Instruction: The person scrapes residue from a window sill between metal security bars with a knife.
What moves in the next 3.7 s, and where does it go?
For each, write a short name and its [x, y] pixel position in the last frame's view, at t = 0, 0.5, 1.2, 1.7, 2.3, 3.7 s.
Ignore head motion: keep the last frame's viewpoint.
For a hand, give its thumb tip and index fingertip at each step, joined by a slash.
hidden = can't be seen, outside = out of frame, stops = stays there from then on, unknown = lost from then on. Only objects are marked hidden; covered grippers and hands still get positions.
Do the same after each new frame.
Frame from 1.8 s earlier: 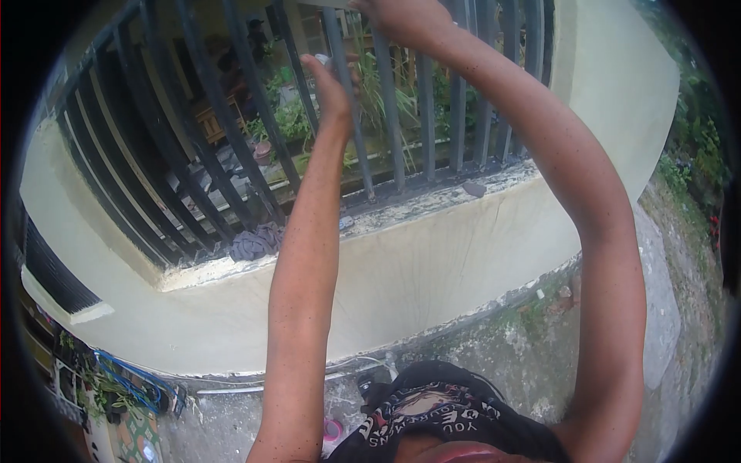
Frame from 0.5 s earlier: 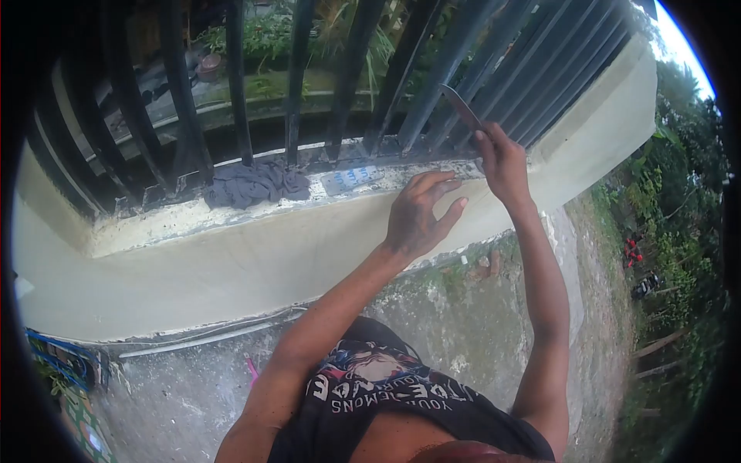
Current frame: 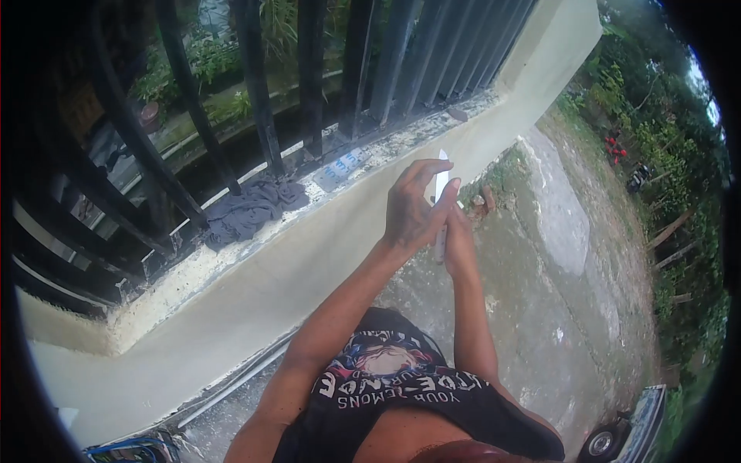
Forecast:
steel knife with pale handle: [442, 191] [439, 176] [418, 145] [422, 144] [435, 123] outside
left hand: [453, 182]/[448, 166] [446, 178]/[439, 161] [420, 145]/[402, 123] [403, 134]/[366, 118] [426, 91]/[420, 66] [462, 47]/[459, 35]
right hand: [448, 202]/[435, 199] [443, 203]/[440, 186] [437, 176]/[423, 154] [441, 169]/[432, 143] [457, 147]/[446, 124] outside

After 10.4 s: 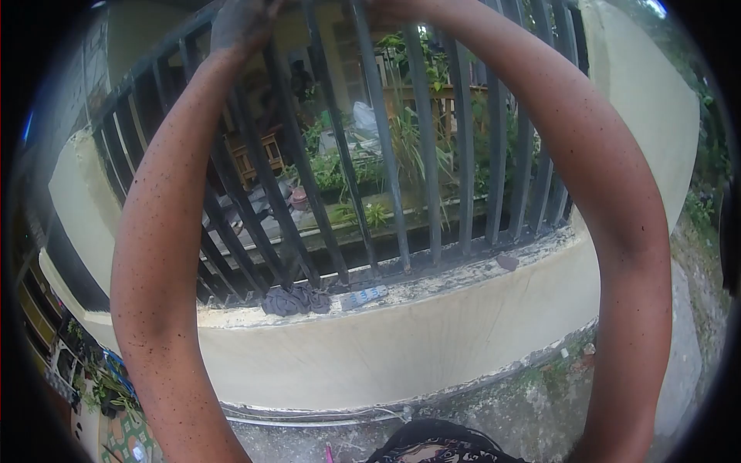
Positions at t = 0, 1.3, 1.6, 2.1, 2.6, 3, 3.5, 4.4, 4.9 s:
steel knife with pale handle: hidden [366, 129] [372, 204] [386, 259] [390, 280] [404, 217] [404, 221] stops
sandpaper piece with blue print: [365, 296] [365, 296] [365, 296] [365, 296] [365, 296] [365, 296] [379, 291] [244, 312] [243, 311]
left hand: outside [329, 136]/[322, 128] [340, 213]/[333, 205] [351, 247]/[347, 239] [357, 276]/[356, 260] [374, 234]/[358, 215] [381, 292]/[374, 286] [244, 320]/[245, 313] [313, 285]/[309, 276]
right hand: outside [378, 140]/[397, 126] [386, 209]/[403, 195] [401, 283]/[403, 270] [425, 303]/[401, 285] [438, 228]/[417, 216] [432, 233]/[413, 219] stops

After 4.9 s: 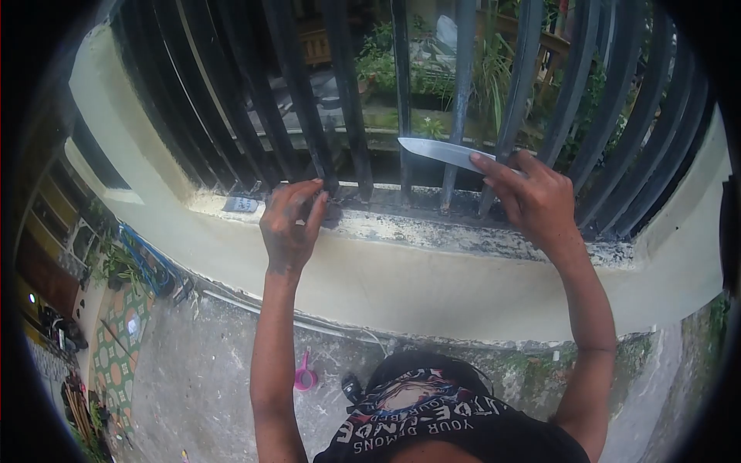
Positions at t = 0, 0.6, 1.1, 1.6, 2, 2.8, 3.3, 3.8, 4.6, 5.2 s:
steel knife with pale handle: [456, 154] [458, 172] [459, 149] [453, 170] [453, 172] [450, 145] [448, 170] [452, 141] [439, 158] [442, 148]
left hand: [321, 195]/[318, 184] [426, 157]/[434, 169] [423, 136]/[436, 151] [426, 148]/[432, 162] [426, 141]/[431, 158] [424, 123]/[429, 142] [420, 140]/[425, 158] [425, 122]/[429, 142] [419, 141]/[426, 150] [419, 135]/[427, 145]
right hand: [491, 183]/[473, 156] [487, 200]/[472, 172] [489, 184]/[476, 153] [479, 202]/[468, 170] [473, 205]/[467, 173] [469, 191]/[467, 156] [467, 205]/[464, 171] [470, 193]/[469, 154] [468, 205]/[458, 171] [468, 202]/[458, 167]

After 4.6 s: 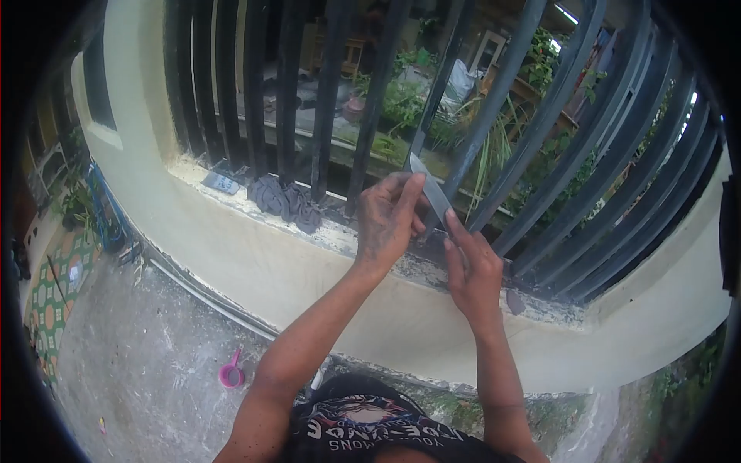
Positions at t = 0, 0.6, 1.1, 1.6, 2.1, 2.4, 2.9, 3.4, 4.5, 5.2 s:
steel knife with pale handle: [435, 194] [441, 187] [424, 224] [430, 215] [429, 219] [430, 221] [435, 223] [436, 217] [447, 201] [433, 223]
left hand: [425, 175]/[425, 184] [427, 170]/[427, 180] [410, 197]/[412, 209] [410, 194]/[415, 213] [412, 203]/[419, 226] [412, 207]/[417, 225] [417, 200]/[421, 222] [415, 197]/[420, 220] [425, 184]/[429, 202] [417, 216]/[420, 227]
right hand: [448, 244]/[451, 211] [449, 241]/[452, 207] [440, 261]/[439, 230] [446, 254]/[442, 224] [449, 254]/[446, 228] [450, 257]/[445, 230] [455, 254]/[451, 227] [456, 252]/[449, 225] [465, 240]/[460, 211] [455, 259]/[446, 231]

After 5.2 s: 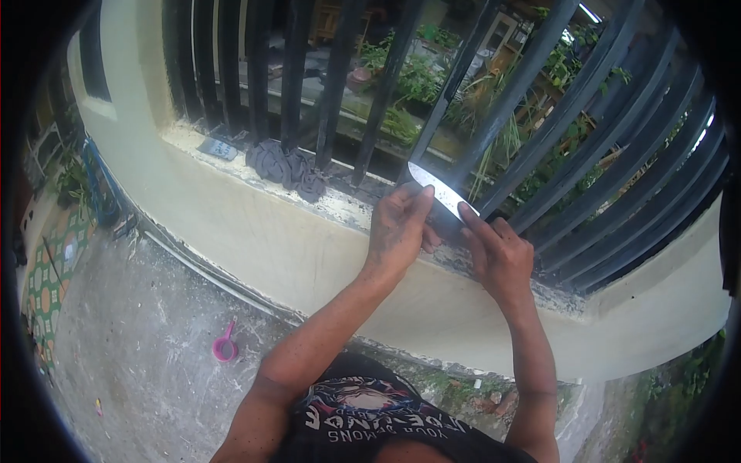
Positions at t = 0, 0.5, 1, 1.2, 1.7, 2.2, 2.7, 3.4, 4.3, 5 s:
steel knife with pale handle: [447, 198] [440, 204] [443, 190] [459, 177] [493, 140] [493, 142] [497, 125] [508, 100] [496, 128] [504, 114]
left hand: [431, 189]/[433, 201] [423, 189]/[427, 201] [427, 176]/[432, 192] [442, 159]/[446, 174] [479, 127]/[478, 140] [479, 116]/[477, 131] [485, 105]/[479, 122] [497, 80]/[490, 95] [489, 107]/[481, 114] [494, 98]/[486, 110]
right hand: [467, 238]/[460, 208] [461, 236]/[454, 207] [461, 230]/[456, 198] [476, 217]/[474, 184] [509, 188]/[510, 154] [510, 186]/[510, 151] [512, 178]/[512, 142] [523, 163]/[523, 124] [515, 175]/[517, 140] [519, 170]/[520, 134]

